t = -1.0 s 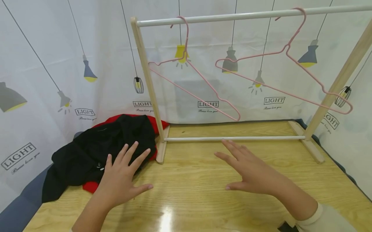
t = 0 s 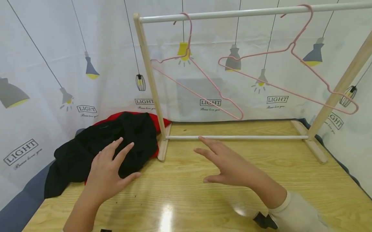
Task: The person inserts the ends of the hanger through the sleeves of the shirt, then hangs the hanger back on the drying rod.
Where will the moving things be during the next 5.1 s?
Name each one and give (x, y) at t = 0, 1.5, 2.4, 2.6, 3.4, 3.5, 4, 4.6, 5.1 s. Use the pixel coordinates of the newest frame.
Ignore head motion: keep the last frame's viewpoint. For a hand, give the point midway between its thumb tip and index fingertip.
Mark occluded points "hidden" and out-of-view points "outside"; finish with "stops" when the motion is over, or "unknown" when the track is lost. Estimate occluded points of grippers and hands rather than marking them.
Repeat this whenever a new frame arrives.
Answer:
black shirt: (103, 143) (103, 143) (103, 143) (106, 148) (108, 148) (109, 148) (112, 149) stops
left hand: (140, 157) (92, 149) (70, 153) (66, 153) (80, 147) (84, 146) (95, 143) (93, 143) (95, 140)
right hand: (200, 163) (161, 150) (150, 144) (149, 141) (144, 138) (142, 139) (138, 143) (137, 145) (143, 143)

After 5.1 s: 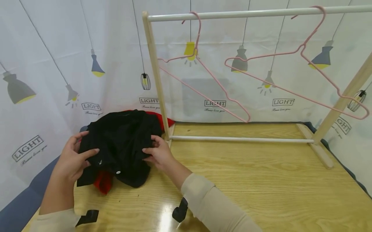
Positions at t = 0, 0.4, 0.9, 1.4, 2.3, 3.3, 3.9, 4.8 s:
black shirt: (120, 146) (123, 146) (127, 145) (136, 143) (164, 143) (185, 147) (193, 150) (205, 153)
left hand: (100, 138) (101, 140) (106, 140) (115, 138) (141, 138) (175, 144) (180, 144) (179, 140)
right hand: (147, 142) (151, 143) (157, 144) (166, 143) (193, 144) (226, 143) (249, 142) (275, 139)

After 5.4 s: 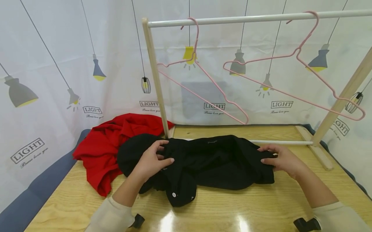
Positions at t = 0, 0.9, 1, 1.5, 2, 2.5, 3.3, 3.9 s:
black shirt: (201, 163) (200, 169) (201, 169) (206, 170) (214, 169) (222, 168) (215, 164) (214, 164)
left hand: (172, 149) (140, 149) (145, 153) (166, 163) (179, 156) (191, 145) (187, 140) (179, 138)
right hand: (256, 153) (259, 155) (257, 155) (250, 159) (255, 157) (258, 158) (251, 161) (255, 161)

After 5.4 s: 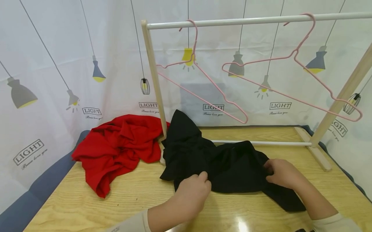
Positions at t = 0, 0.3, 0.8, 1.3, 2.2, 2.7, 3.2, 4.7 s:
black shirt: (218, 164) (218, 164) (220, 161) (219, 160) (210, 163) (207, 164) (211, 165) (208, 169)
left hand: (204, 189) (195, 172) (181, 160) (166, 154) (147, 137) (155, 138) (166, 154) (166, 142)
right hand: (262, 170) (263, 167) (271, 158) (277, 148) (258, 156) (244, 158) (244, 149) (302, 111)

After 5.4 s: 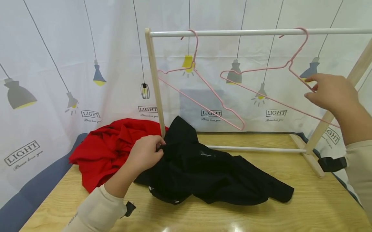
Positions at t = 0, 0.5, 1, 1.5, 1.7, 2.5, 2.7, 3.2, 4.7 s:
black shirt: (206, 174) (206, 174) (206, 174) (206, 174) (206, 174) (206, 175) (206, 174) (206, 174) (196, 170)
pink wire hanger: (288, 85) (288, 82) (291, 90) (285, 106) (281, 112) (275, 135) (272, 142) (258, 158) (208, 168)
left hand: (165, 146) (165, 147) (164, 147) (164, 148) (164, 148) (164, 149) (164, 150) (164, 148) (185, 168)
right hand: (303, 89) (308, 89) (310, 99) (304, 114) (300, 120) (291, 143) (291, 147) (283, 159) (226, 174)

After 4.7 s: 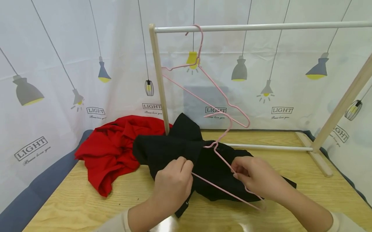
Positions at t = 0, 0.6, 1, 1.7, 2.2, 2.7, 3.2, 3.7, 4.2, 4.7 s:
black shirt: (201, 168) (200, 169) (199, 169) (206, 171) (211, 167) (210, 163) (209, 165) (214, 169) (217, 165) (217, 169)
pink wire hanger: (212, 166) (207, 163) (203, 161) (198, 153) (192, 143) (190, 145) (190, 147) (195, 152) (204, 160) (200, 155)
left hand: (189, 166) (191, 146) (188, 147) (184, 138) (179, 133) (178, 133) (177, 135) (181, 145) (190, 150) (187, 147)
right hand: (231, 172) (228, 170) (227, 165) (251, 170) (267, 151) (270, 151) (260, 157) (236, 167) (219, 174) (246, 148)

